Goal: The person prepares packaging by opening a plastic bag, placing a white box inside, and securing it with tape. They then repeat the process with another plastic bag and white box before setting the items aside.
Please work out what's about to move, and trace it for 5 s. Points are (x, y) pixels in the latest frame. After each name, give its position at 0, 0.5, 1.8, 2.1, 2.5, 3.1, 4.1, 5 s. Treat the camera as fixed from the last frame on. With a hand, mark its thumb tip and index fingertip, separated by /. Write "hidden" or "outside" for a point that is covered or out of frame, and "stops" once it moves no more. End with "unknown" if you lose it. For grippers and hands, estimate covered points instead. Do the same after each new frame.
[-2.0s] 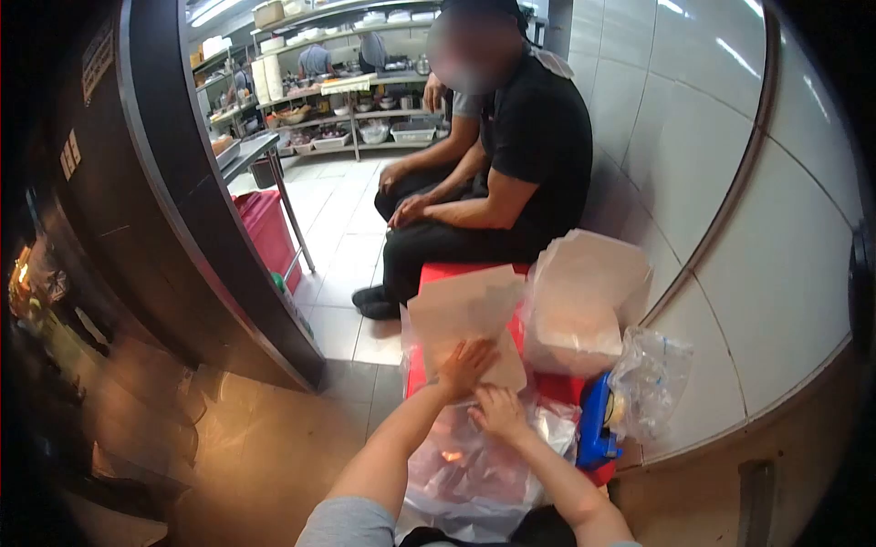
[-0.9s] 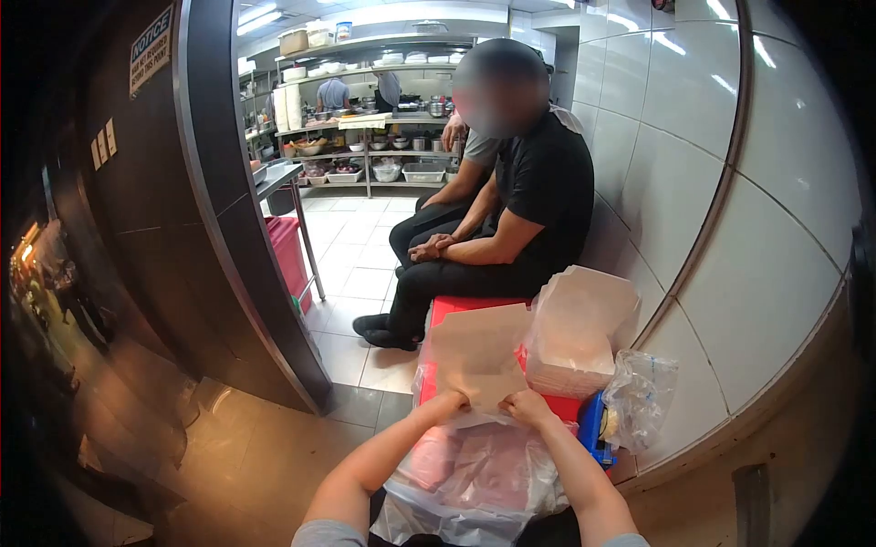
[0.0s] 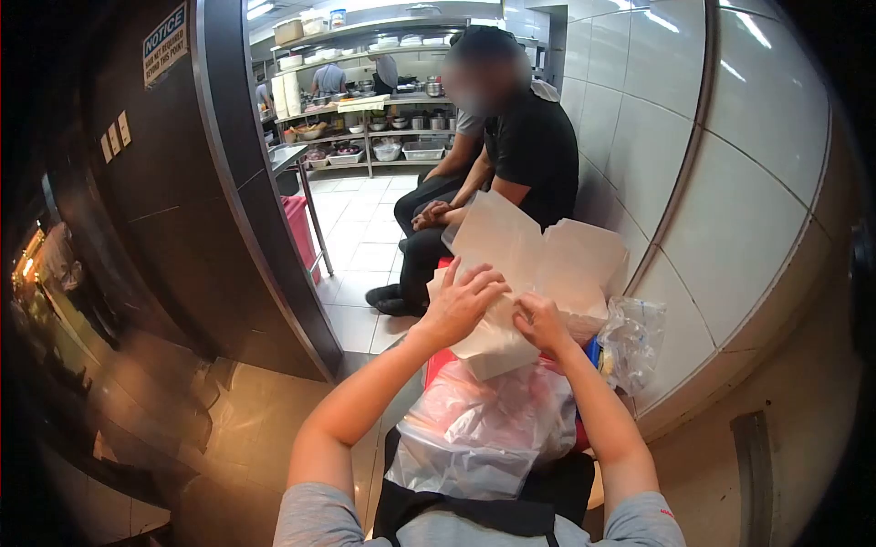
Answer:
white takeout box with plastic liner: (495, 273) (563, 307) (578, 276) stops
white takeout box: (490, 353) (459, 319) (474, 319) (482, 319) (481, 315) stops
strip of clear tape: hidden hidden hidden hidden hidden hidden (603, 416) (592, 384)
left hand: (488, 300)/(504, 291) (469, 360)/(487, 357) (493, 335)/(482, 325) (481, 371)/(481, 365) (477, 368)/(483, 361) (482, 388)/(485, 378) (494, 440)/(502, 435) (595, 370)/(596, 343)
right hand: (518, 314)/(518, 308) (489, 389)/(485, 374) (547, 301)/(552, 297) (556, 306)/(556, 302) (621, 390)/(632, 386) (612, 388)/(612, 390) (598, 423)/(604, 426) (606, 390)/(599, 388)

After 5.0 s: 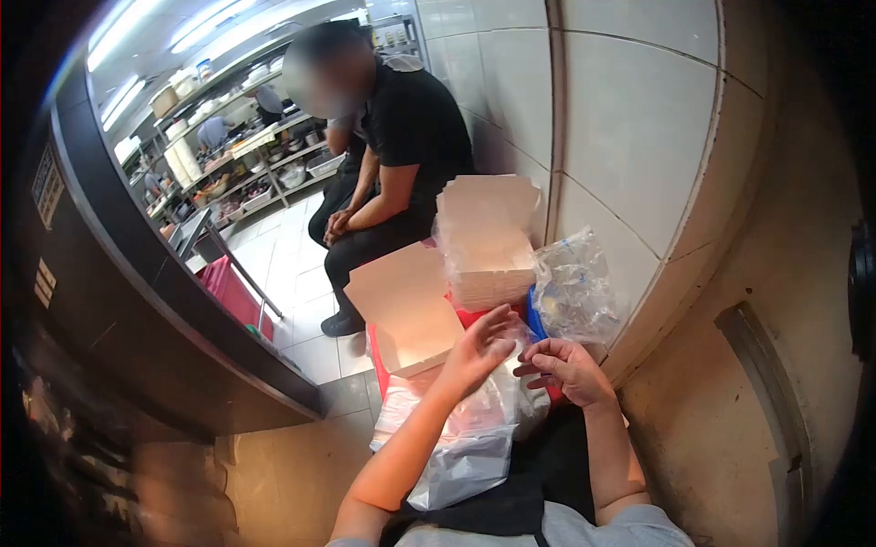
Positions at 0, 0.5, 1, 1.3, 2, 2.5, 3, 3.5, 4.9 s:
strip of clear tape: (517, 356) (474, 335) (431, 355) (287, 336) (394, 354) (461, 371) (456, 400) (465, 410) (412, 380)
left hand: (512, 342)/(507, 310) (458, 317)/(455, 325) (416, 336)/(406, 343) (285, 327)/(289, 333) (380, 349)/(381, 353) (453, 374)/(461, 365) (449, 399)/(453, 392) (461, 412)/(466, 404) (369, 381)/(401, 364)
right hand: (535, 356)/(528, 356) (491, 349)/(491, 356) (459, 370)/(455, 381) (521, 409)/(511, 418) (406, 367)/(424, 297) (601, 389)/(612, 379) (573, 371)/(591, 351) (550, 417)/(557, 390) (431, 375)/(425, 368)

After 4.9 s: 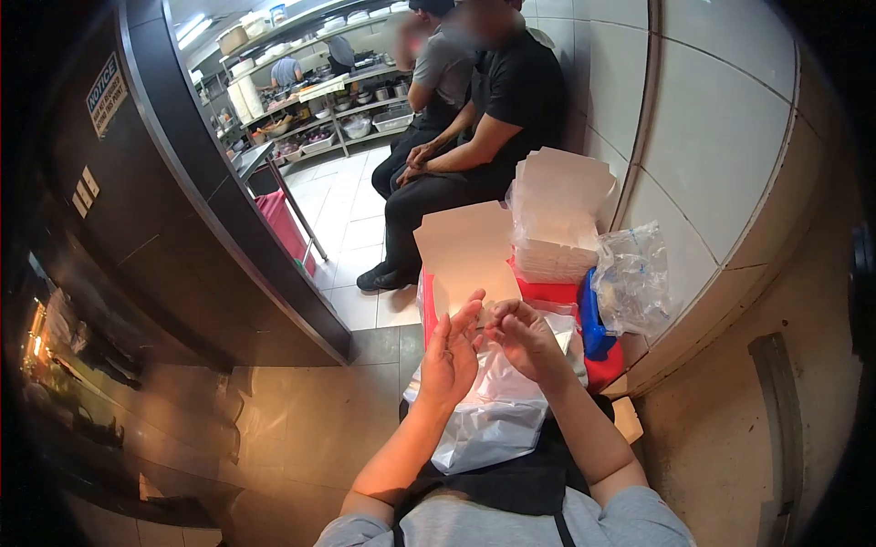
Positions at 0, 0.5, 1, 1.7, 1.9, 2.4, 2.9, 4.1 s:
strip of clear tape: (486, 321) (478, 312) (472, 316) (467, 312) (461, 313) (459, 319) (451, 318) (452, 329)
left hand: (441, 315)/(478, 303) (437, 316)/(469, 297) (470, 335)/(456, 299) (463, 318)/(471, 315) (454, 318)/(466, 315) (456, 324)/(459, 317) (428, 320)/(442, 313) (442, 331)/(444, 320)
right hand: (506, 319)/(501, 312) (491, 321)/(480, 311) (483, 315)/(481, 312) (474, 317)/(481, 319) (468, 320)/(469, 324) (463, 320)/(465, 323) (465, 318)/(466, 319) (460, 328)/(457, 329)

